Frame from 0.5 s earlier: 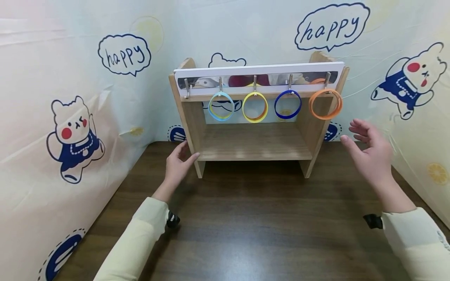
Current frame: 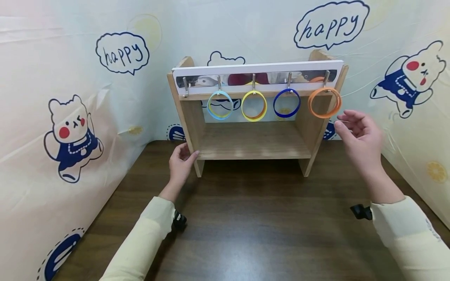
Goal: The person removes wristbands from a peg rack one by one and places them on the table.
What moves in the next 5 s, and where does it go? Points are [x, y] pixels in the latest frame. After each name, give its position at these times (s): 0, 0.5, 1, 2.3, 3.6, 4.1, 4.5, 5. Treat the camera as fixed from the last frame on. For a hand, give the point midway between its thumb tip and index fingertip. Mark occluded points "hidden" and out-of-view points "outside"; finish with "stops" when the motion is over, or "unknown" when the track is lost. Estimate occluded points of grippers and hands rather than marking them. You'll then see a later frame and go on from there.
orange wristband: [325, 103] [325, 103] [324, 103] [325, 103] [329, 102] [331, 102] [326, 109] [316, 122]
right hand: [334, 117] [333, 109] [330, 105] [328, 106] [336, 100] [338, 100] [333, 107] [323, 119]

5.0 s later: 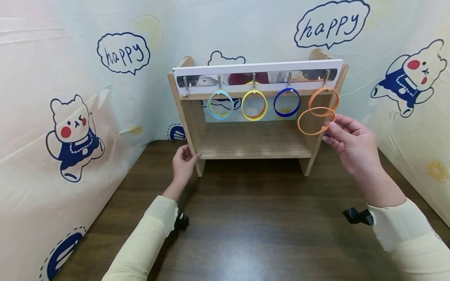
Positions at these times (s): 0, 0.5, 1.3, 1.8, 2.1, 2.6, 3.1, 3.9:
orange wristband: [316, 121] [303, 135] [282, 153] [268, 163] [261, 168] [251, 177] [241, 187] [232, 195]
right hand: [323, 119] [309, 134] [287, 151] [272, 161] [265, 166] [256, 174] [244, 184] [235, 193]

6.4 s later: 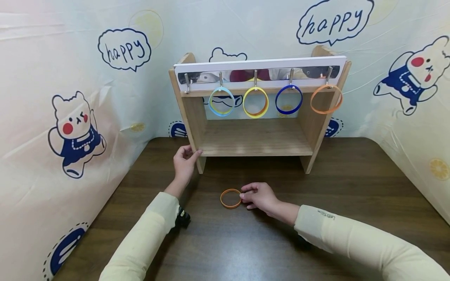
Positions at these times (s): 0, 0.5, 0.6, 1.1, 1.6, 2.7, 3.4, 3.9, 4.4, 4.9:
right hand: [234, 194] [238, 185] [240, 183] [252, 164] [275, 140] [312, 116] [328, 104] [329, 103] [331, 101] [336, 97]

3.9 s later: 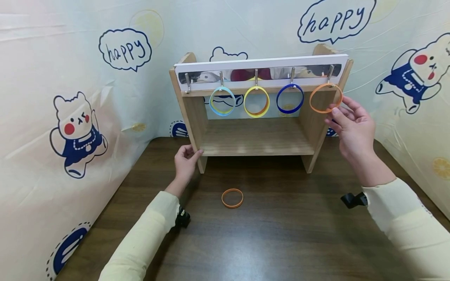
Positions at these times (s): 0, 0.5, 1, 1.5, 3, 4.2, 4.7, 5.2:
orange wristband: [326, 98] [326, 98] [329, 97] [332, 92] [312, 113] [282, 148] [271, 165] [265, 177]
right hand: [331, 102] [333, 100] [337, 96] [343, 90] [320, 108] [288, 142] [274, 159] [269, 172]

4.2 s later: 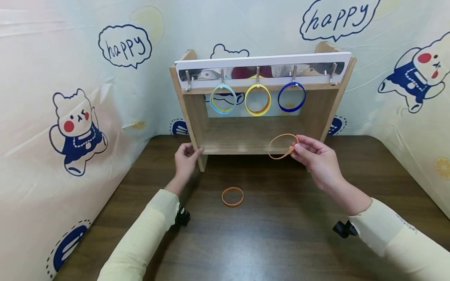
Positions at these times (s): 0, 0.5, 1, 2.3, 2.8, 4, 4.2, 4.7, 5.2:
orange wristband: [283, 147] [271, 164] [266, 176] [259, 193] [258, 196] stops
right hand: [289, 141] [275, 158] [270, 171] [263, 189] [262, 191] [260, 193] stops

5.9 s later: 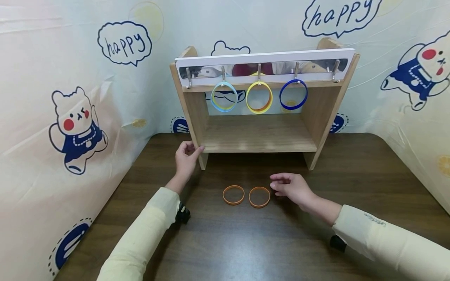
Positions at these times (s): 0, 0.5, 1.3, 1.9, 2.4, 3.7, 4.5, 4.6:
right hand: [265, 182] [270, 162] [284, 131] [295, 111] [299, 101] [298, 97] [302, 92] [303, 92]

